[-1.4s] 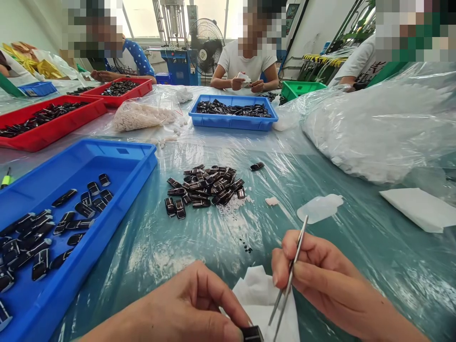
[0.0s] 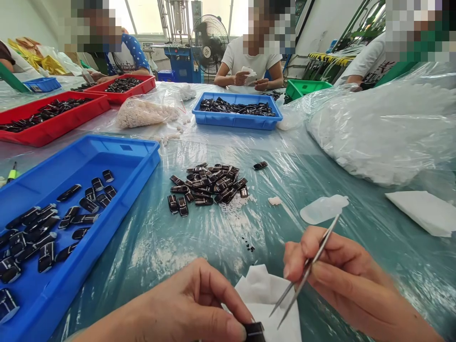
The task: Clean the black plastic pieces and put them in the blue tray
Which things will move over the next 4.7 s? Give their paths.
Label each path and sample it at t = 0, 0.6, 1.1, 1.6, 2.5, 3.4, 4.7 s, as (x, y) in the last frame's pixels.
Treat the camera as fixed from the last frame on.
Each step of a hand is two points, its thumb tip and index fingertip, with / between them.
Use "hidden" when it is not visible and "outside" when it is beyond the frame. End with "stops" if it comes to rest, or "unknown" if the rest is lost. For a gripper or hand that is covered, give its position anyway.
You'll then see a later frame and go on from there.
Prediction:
black plastic piece: (254, 333) (255, 328) (253, 327) (249, 321) (244, 309) (252, 316) (252, 321)
metal tweezers: (307, 271) (307, 271) (296, 270) (292, 268) hidden (291, 267) (299, 273)
left hand: (246, 331)/(250, 323) (245, 326)/(251, 320) (248, 323)/(250, 319) (247, 313)/(253, 315) (243, 303)/(254, 302) (248, 335)/(252, 317) (243, 330)/(241, 315)
right hand: (307, 261)/(309, 258) (306, 258)/(309, 260) (297, 261)/(300, 260) (293, 262)/(298, 260) unknown

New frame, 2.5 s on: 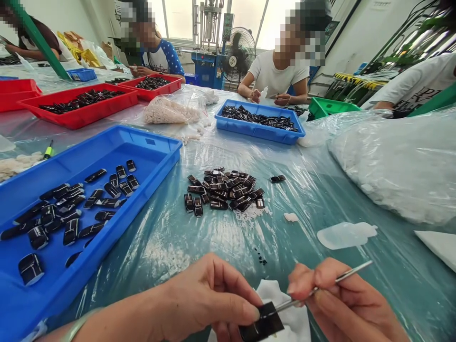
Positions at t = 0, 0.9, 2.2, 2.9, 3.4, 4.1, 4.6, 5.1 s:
black plastic piece: (262, 322) (269, 331) (270, 337) outside outside outside (273, 341) (269, 328)
metal tweezers: hidden (316, 289) (327, 297) (343, 297) (349, 316) (354, 325) (362, 305) (348, 298)
left hand: (264, 316)/(270, 318) outside/(267, 332) outside/(256, 328) outside/(260, 338) outside outside outside/(261, 335) (265, 335)/(258, 323)

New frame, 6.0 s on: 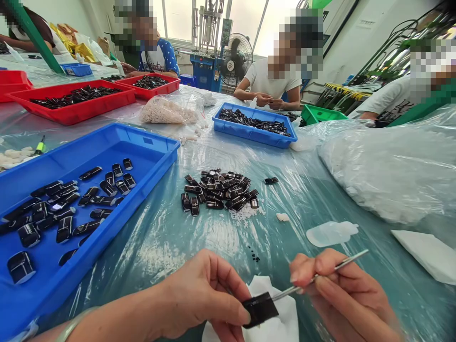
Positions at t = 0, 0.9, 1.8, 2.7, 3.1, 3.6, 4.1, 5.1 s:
metal tweezers: (318, 276) (310, 275) (305, 273) stops
right hand: (319, 279)/(321, 279) (312, 274)/(310, 277) (302, 275)/(303, 273) (300, 274)/(303, 275) stops

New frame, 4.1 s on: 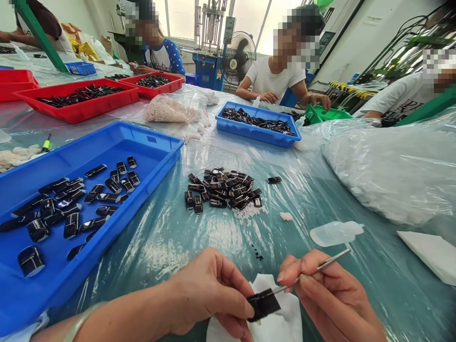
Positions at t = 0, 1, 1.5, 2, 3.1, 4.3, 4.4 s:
black plastic piece: (263, 304) (262, 303) (261, 303) (258, 294) (250, 272) stops
metal tweezers: (308, 274) (307, 272) (308, 273) hidden (285, 224) stops
white wiping cloth: (265, 323) (265, 323) (265, 323) (265, 323) hidden (264, 312) (264, 312)
left hand: (255, 313)/(254, 305) (254, 314)/(253, 303) (253, 312)/(253, 303) (252, 305)/(250, 294) (249, 283)/(245, 276) stops

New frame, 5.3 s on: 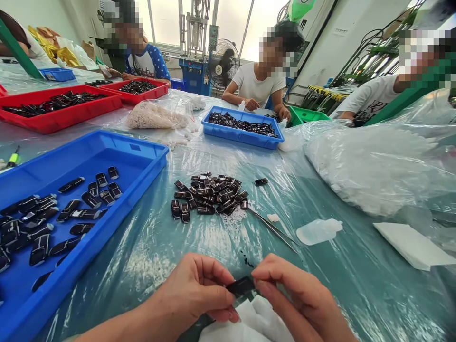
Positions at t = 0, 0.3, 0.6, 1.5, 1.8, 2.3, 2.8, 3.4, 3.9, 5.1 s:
right hand: (263, 279)/(256, 288) (263, 261)/(260, 272) (254, 262)/(254, 277) (261, 287)/(253, 304) (262, 258)/(255, 266) (250, 258)/(249, 271) (252, 258)/(250, 272) (261, 260)/(263, 278) (261, 277)/(252, 287) (259, 285)/(255, 301)

